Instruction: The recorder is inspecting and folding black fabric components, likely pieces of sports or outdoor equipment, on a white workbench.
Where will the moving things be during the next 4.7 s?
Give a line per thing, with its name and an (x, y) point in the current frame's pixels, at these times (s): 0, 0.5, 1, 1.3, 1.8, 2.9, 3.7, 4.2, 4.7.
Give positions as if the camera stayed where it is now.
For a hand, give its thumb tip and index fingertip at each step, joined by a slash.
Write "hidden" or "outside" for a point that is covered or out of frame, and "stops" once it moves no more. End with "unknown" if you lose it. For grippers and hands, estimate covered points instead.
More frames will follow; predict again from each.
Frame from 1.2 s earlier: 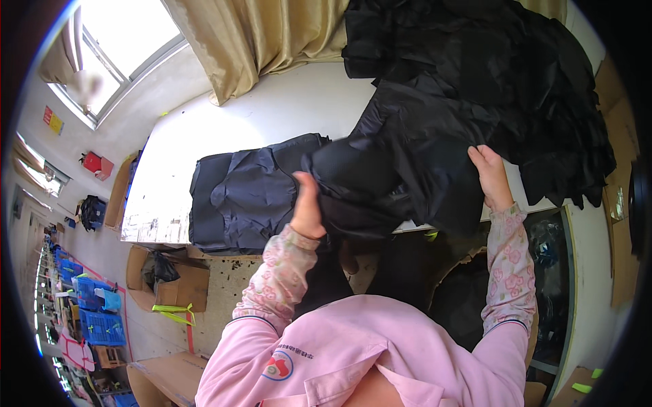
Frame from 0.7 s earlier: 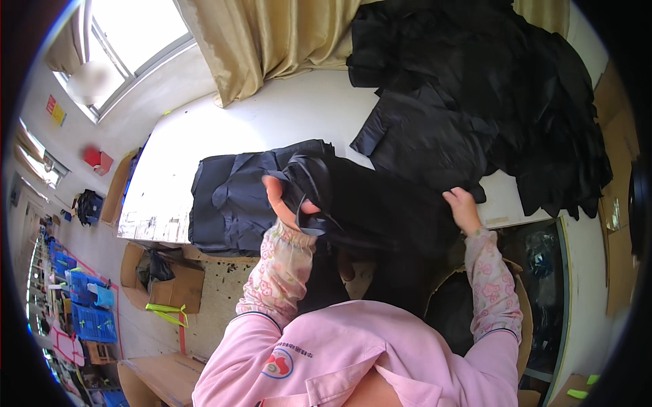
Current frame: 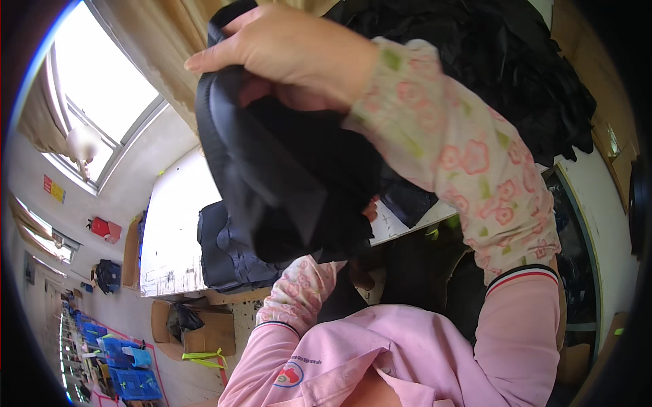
black fabric garment piece: (290, 163) (300, 156) (257, 239) stops
black fabric garment piece: (410, 195) (410, 195) (410, 195) (410, 195) (396, 158) (392, 188) (384, 175) (402, 156) (391, 162)
left hand: (364, 187)/(375, 189) (237, 219)/(241, 213) (208, 261)/(200, 258) (210, 220)/(204, 215) (371, 187)/(352, 184) (346, 189)/(366, 178) (316, 147)/(324, 138) (380, 213)/(404, 213) (393, 189)/(412, 189)
right hand: (195, 63)/(200, 75) (271, 43)/(268, 46) (308, 221)/(313, 201) (398, 174)/(402, 157) (419, 143)/(416, 143) (434, 152)/(435, 126) (410, 136)/(417, 123) (454, 71)/(446, 55) (445, 114)/(444, 106)

